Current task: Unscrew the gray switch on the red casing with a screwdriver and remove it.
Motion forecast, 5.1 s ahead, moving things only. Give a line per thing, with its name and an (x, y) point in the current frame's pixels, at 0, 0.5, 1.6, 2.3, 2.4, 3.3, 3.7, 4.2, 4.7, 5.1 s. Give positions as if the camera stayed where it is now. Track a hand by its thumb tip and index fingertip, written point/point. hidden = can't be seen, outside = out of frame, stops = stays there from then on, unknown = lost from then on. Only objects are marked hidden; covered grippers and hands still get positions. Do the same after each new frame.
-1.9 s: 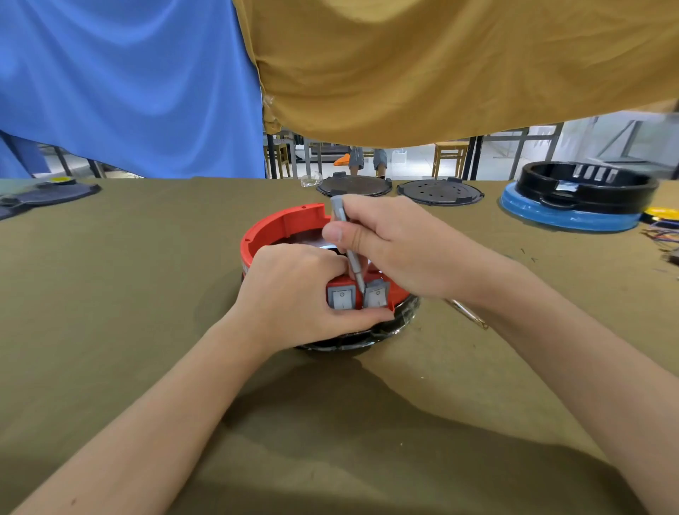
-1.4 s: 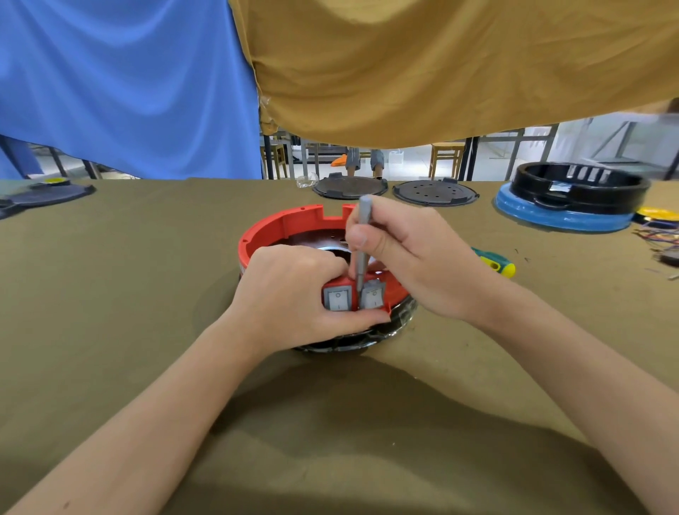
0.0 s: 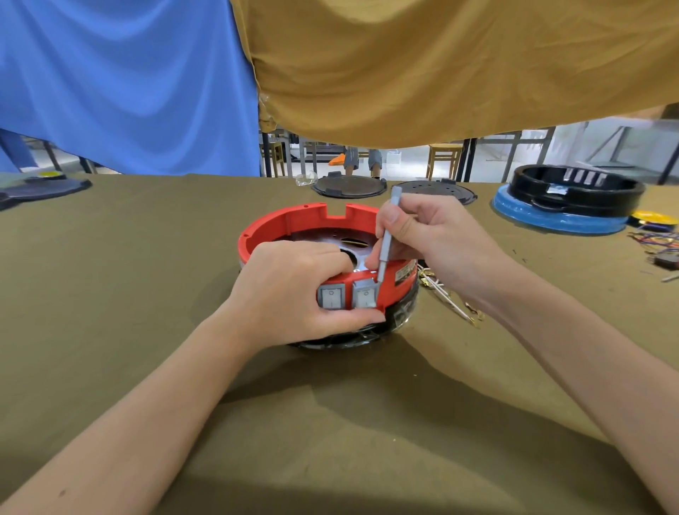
gray precision screwdriver: (388, 234) (393, 232) (388, 242) (365, 234) (362, 236) (346, 239) (351, 249) (348, 249) (339, 244) (412, 214)
left hand: (383, 309)/(338, 289) (382, 308)/(352, 281) (381, 307)/(349, 285) (383, 305)/(360, 279) (383, 305)/(360, 283) (382, 315)/(333, 295) (383, 314)/(336, 293) (382, 312)/(343, 293) (380, 312)/(347, 289) (376, 308)/(361, 273)
right hand: (381, 205)/(380, 235) (388, 208)/(382, 232) (383, 213)/(376, 244) (354, 216)/(351, 236) (352, 216)/(350, 236) (321, 211)/(335, 244) (335, 236)/(342, 258) (332, 234)/(339, 256) (314, 226)/(331, 254) (413, 185)/(401, 217)

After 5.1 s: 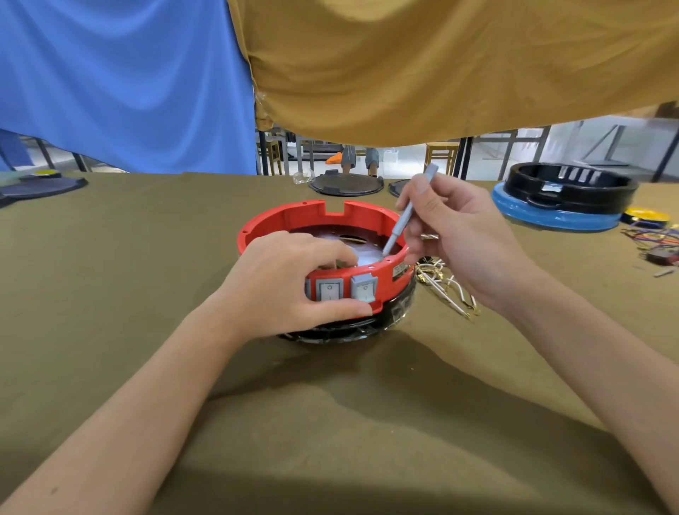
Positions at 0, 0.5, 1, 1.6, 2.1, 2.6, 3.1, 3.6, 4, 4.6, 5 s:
gray precision screwdriver: (408, 210) (417, 265) (408, 278) (395, 278) (395, 268) (397, 279) (414, 252) (404, 288) (443, 230) (442, 250) (417, 258)
round red casing: (327, 265) (328, 265) (329, 265) (325, 268) (326, 266) (326, 267) (327, 267) (327, 263) (306, 260) stops
gray rocker switch: (364, 289) (366, 288) (365, 288) (364, 291) (362, 292) (364, 292) (370, 291) (379, 281) (429, 249) (424, 273) (420, 280)
left hand: (373, 303)/(358, 269) (367, 288)/(358, 274) (368, 289)/(359, 279) (348, 312)/(366, 280) (342, 305)/(371, 276) (346, 304)/(374, 273) (363, 308)/(377, 270) (366, 298)/(364, 263) (363, 284)/(351, 260) (348, 281)/(348, 255) (350, 278)/(350, 259)
right hand: (409, 182)/(398, 213) (418, 257)/(406, 266) (402, 285)/(413, 280) (382, 278)/(388, 268) (390, 266)/(395, 244) (389, 274)/(403, 274) (398, 262)/(411, 267) (371, 298)/(391, 278) (427, 244)/(435, 242) (413, 266)/(431, 260) (402, 259)/(392, 253)

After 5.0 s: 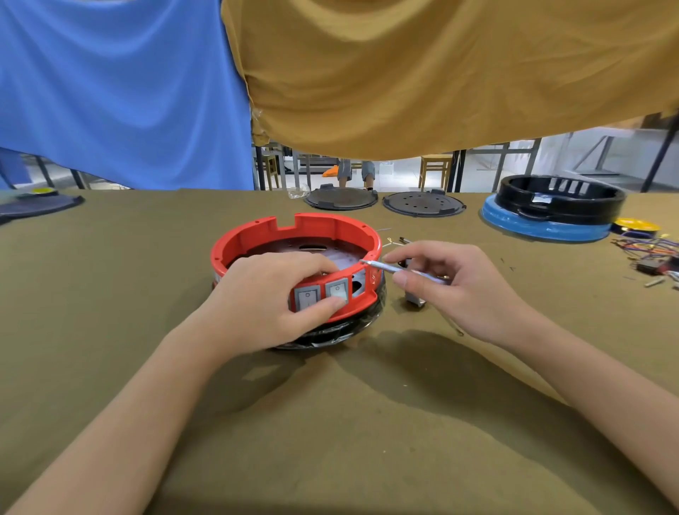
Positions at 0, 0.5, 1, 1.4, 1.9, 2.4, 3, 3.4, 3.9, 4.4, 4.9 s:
gray precision screwdriver: (408, 273) (406, 267) (401, 251) (396, 253) (396, 248) (388, 247) (357, 235) (367, 238) (348, 238) (349, 237) (360, 237)
round red casing: (298, 275) (304, 274) (309, 277) (309, 279) (309, 278) (309, 279) (310, 278) (310, 279) (314, 278) stops
left hand: (342, 295)/(342, 275) (346, 290)/(339, 278) (349, 297)/(342, 279) (350, 296)/(343, 278) (351, 298)/(344, 279) stops
right hand: (393, 275)/(384, 268) (403, 269)/(388, 265) (398, 243)/(385, 250) (385, 244)/(378, 253) (382, 240)/(376, 247) (372, 239)/(369, 248) (336, 226)/(346, 244) (348, 230)/(352, 247) (327, 222)/(341, 248) (330, 219)/(345, 248) (345, 215)/(351, 247)

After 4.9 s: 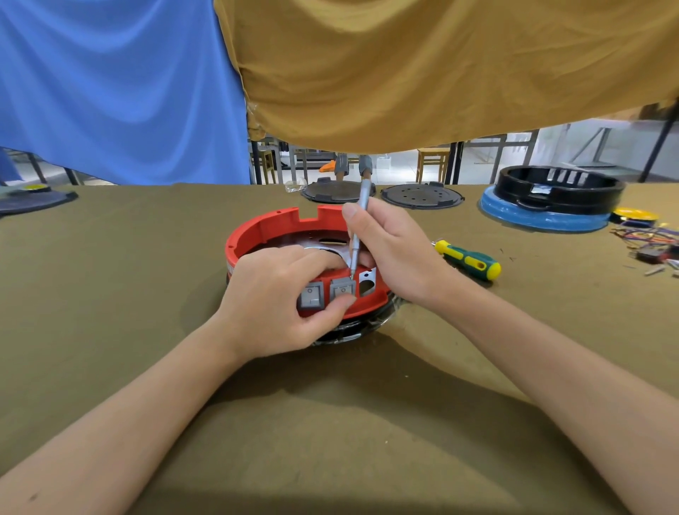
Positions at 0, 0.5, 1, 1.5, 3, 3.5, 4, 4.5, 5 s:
gray precision screwdriver: (359, 226) (352, 229) (340, 234) (334, 230) (346, 234) (354, 228) (355, 226) (329, 246) (336, 235)
left hand: (353, 292)/(342, 269) (354, 291)/(344, 269) (354, 288)/(341, 276) (355, 290)/(342, 272) (354, 289)/(333, 279) (356, 288)/(332, 281) (354, 288)/(333, 280) (354, 288)/(331, 279) (355, 291)/(317, 288)
right hand: (344, 204)/(350, 237) (333, 204)/(341, 239) (322, 219)/(326, 245) (314, 211)/(327, 245) (326, 210)/(342, 247) (341, 204)/(347, 241) (342, 199)/(346, 239) (311, 233)/(320, 261) (319, 223)/(326, 251)

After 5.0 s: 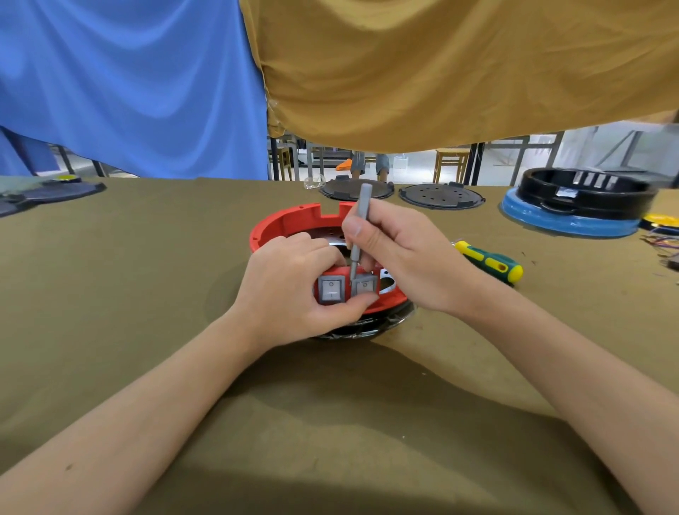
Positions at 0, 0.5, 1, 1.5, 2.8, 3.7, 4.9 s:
gray precision screwdriver: (360, 230) (344, 234) (386, 231) (391, 229) (372, 220) (358, 230) (407, 226)
left hand: (376, 287)/(337, 283) (377, 286)/(353, 275) (375, 289)/(342, 279) (376, 287)/(346, 279) (374, 293)/(341, 281) (379, 295)/(345, 278) (355, 289)/(354, 270)
right hand: (343, 218)/(349, 246) (321, 219)/(341, 250) (374, 218)/(380, 248) (379, 221)/(375, 242) (363, 214)/(358, 235) (336, 219)/(353, 251) (392, 221)/(391, 238)

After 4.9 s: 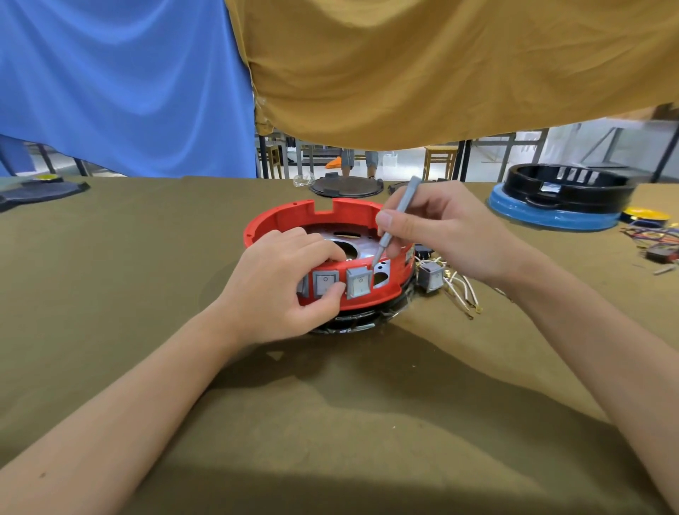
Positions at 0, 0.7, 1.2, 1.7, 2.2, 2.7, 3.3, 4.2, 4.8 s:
gray precision screwdriver: (396, 221) (370, 222) (387, 233) (373, 238) (388, 228) (380, 228) (380, 235) (351, 227) (335, 232)
right hand: (381, 217)/(380, 233) (355, 209)/(361, 239) (374, 237)/(371, 245) (358, 230)/(357, 253) (377, 226)/(371, 236) (369, 220)/(366, 237) (367, 229)/(364, 248) (337, 227)/(337, 239) (314, 221)/(332, 249)

